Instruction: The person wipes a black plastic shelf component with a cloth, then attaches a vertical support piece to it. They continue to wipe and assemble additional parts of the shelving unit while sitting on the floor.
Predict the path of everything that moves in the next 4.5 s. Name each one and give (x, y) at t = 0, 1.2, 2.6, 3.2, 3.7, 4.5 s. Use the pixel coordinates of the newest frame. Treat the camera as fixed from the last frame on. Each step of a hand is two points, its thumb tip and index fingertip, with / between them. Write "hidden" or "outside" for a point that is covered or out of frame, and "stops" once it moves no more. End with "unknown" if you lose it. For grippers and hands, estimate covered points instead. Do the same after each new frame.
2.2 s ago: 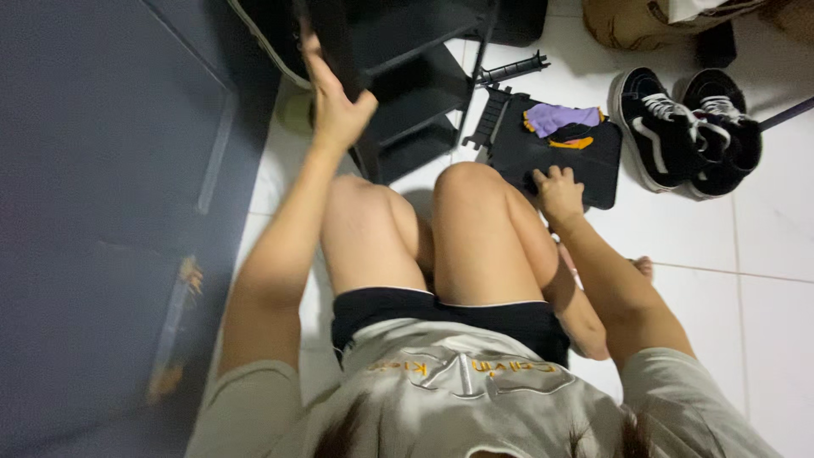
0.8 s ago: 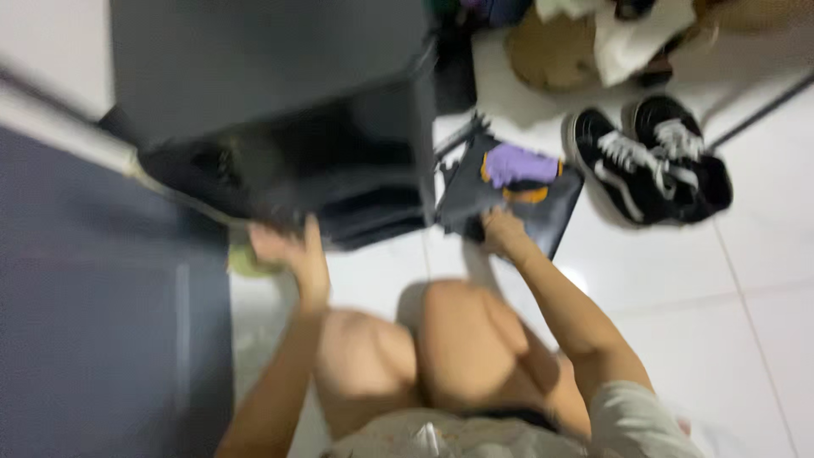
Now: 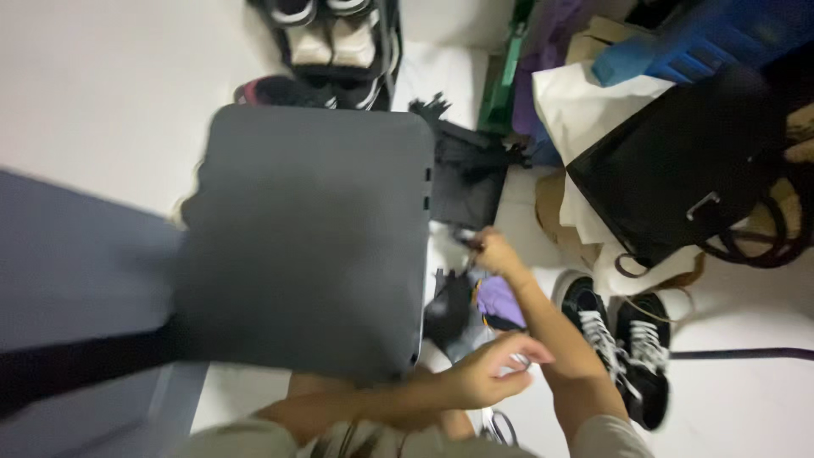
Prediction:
black plastic support piece: (466, 239) (395, 266) (401, 228) (397, 235) (390, 261) (411, 331)
purple and orange cloth: (499, 303) (499, 303) (511, 292) (326, 411) outside (393, 439)
left hand: (530, 382)/(548, 361) (385, 294)/(403, 261) (380, 206)/(414, 224) (349, 267)/(386, 254) (320, 309)/(381, 268) (393, 449)/(354, 356)
right hand: (473, 255)/(473, 247) (416, 308)/(423, 291) (485, 295)/(493, 282) (361, 366)/(344, 336) (333, 425)/(325, 375) (396, 376)/(418, 323)

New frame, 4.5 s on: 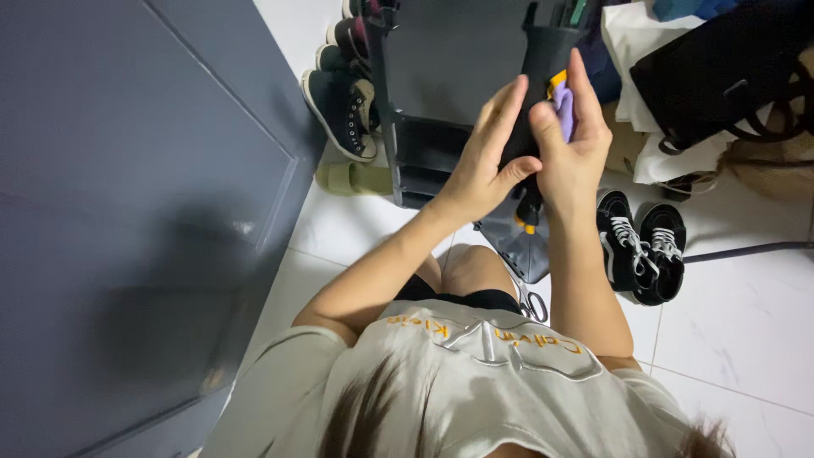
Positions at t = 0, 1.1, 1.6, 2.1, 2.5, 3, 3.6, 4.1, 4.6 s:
black plastic support piece: (539, 95) (514, 85) (509, 88) (511, 91) (503, 44) (543, 79) (545, 90) (539, 99) (549, 110)
purple and orange cloth: (560, 112) (543, 92) (525, 120) (523, 134) (558, 218) (529, 249) stops
left hand: (535, 159)/(511, 76) (487, 108)/(501, 67) (486, 109)/(504, 71) (496, 116)/(506, 72) (522, 93)/(497, 38) (550, 113)/(537, 95) (538, 127)/(529, 100) (522, 145)/(511, 130) (525, 154)/(511, 146)
right hand: (535, 112)/(562, 63) (517, 88)/(533, 77) (514, 106)/(523, 98) (511, 123)/(521, 111) (555, 196)/(560, 191) (589, 108)/(596, 58) (516, 112)/(538, 66) (514, 125)/(531, 100) (516, 120)/(549, 105)

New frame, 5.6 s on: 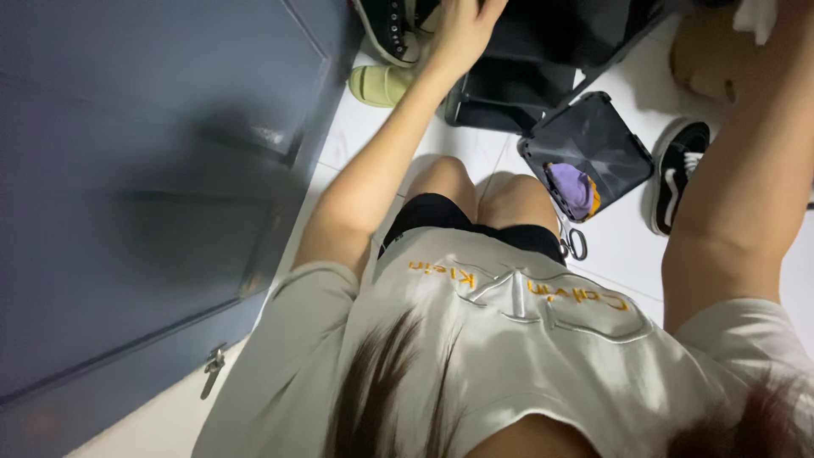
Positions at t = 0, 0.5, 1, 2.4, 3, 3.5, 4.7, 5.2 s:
black plastic shelving unit: (541, 51) (551, 67) (555, 53) outside (562, 3) (571, 10) (530, 35) (486, 34)
black plastic support piece: hidden hidden (649, 4) outside outside outside hidden hidden
right hand: (617, 0)/outside (615, 17)/(610, 19) (575, 45)/(584, 8) (522, 87)/(528, 58) outside outside (525, 78)/(530, 73) (453, 68)/(455, 60)

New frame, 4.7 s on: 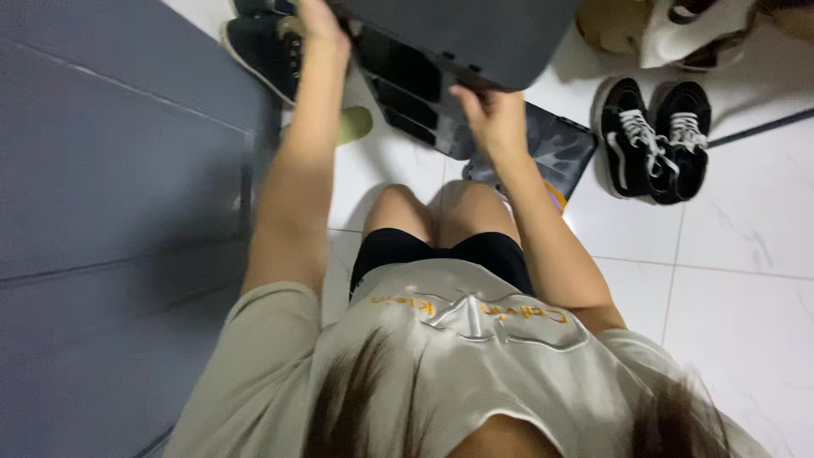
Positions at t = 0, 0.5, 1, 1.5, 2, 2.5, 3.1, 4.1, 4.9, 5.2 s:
black plastic shelving unit: (452, 51) (421, 47) (474, 3) outside outside stops
black plastic support piece: hidden hidden hidden (492, 116) (492, 116) (492, 116) (489, 126) outside (589, 29) (561, 23)
purple and orange cloth: (555, 197) (555, 197) (555, 197) (555, 197) (537, 168) (593, 63) (540, 92) (692, 57) (722, 79) (754, 51)
black square shelf panel: (544, 155) (544, 155) (544, 155) (544, 155) (540, 135) (567, 97) (553, 133) (552, 163) stops
right hand: (457, 91)/(461, 84) (383, 94)/(383, 85) (468, 115)/(468, 99) (510, 204)/(521, 176) (500, 211)/(506, 189) (557, 161)/(555, 144) (506, 165)/(516, 159) (657, 89)/(661, 77) outside outside

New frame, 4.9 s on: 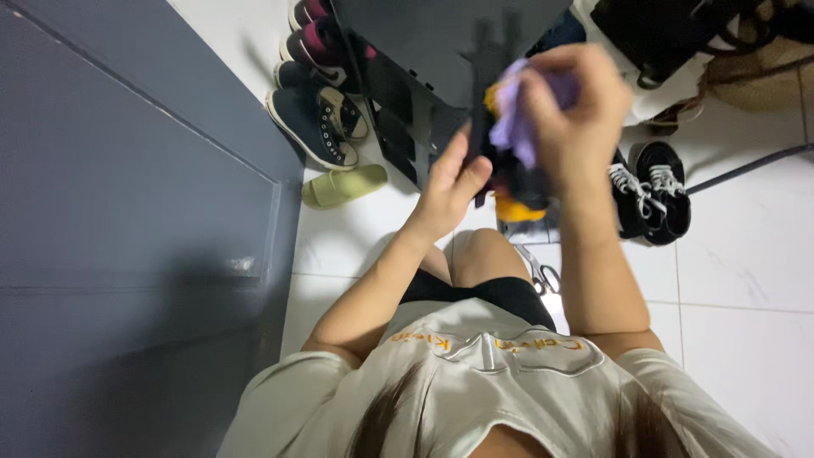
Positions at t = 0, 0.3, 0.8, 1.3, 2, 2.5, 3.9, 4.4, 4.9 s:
black plastic support piece: (488, 108) (468, 106) (457, 117) (455, 134) (428, 174) (458, 197) (420, 144) (400, 95) (375, 34)
purple and orange cloth: (521, 134) (535, 116) (499, 131) (406, 165) (430, 140) (488, 150) (451, 208) stops
left hand: (485, 160)/(488, 120) (470, 148)/(472, 109) (449, 149)/(440, 100) (402, 103)/(452, 99) (414, 171)/(444, 109) (457, 229)/(463, 165) (414, 183)/(413, 140) (370, 116)/(332, 82) (411, 55)/outside
right hand: (532, 78)/(539, 71) (550, 65)/(567, 39) (492, 65)/(491, 28) (417, 179)/(415, 167) (445, 142)/(442, 131) (471, 122)/(480, 93) (498, 390)/(532, 376) (446, 129)/(448, 110) (498, 79)/(495, 63)

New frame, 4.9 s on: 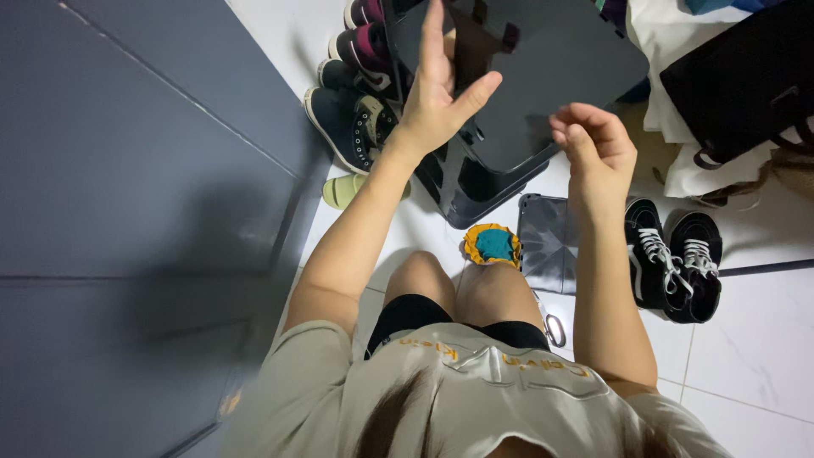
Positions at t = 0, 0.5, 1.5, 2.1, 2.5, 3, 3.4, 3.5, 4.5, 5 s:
black plastic shelving unit: (521, 83) (521, 83) (544, 80) (626, 19) (589, 56) (559, 76) (604, 38) (611, 29) (594, 54) (608, 60)
black plastic support piece: hidden hidden (412, 17) outside outside (475, 22) outside outside outside outside
black plastic support piece: (473, 53) (470, 69) (537, 78) (635, 101) (574, 87) (630, 53) (697, 24) (721, 9) (605, 87) (594, 97)
left hand: (495, 81)/outside (493, 98)/(443, 3) (498, 124)/(504, 108) (551, 145)/(550, 135) (512, 131)/(525, 104) (552, 120)/(552, 119) (595, 82)/(594, 93) (621, 59)/(616, 75) (527, 122)/(537, 133) (524, 122)/(535, 134)
right hand: (569, 124)/(571, 108) (569, 127)/(569, 114) (496, 50)/(488, 26) (578, 81)/(576, 47) (527, 70)/(524, 33) (629, 14)/(608, 15) outside outside (568, 83)/(559, 100) (551, 87)/(554, 94)

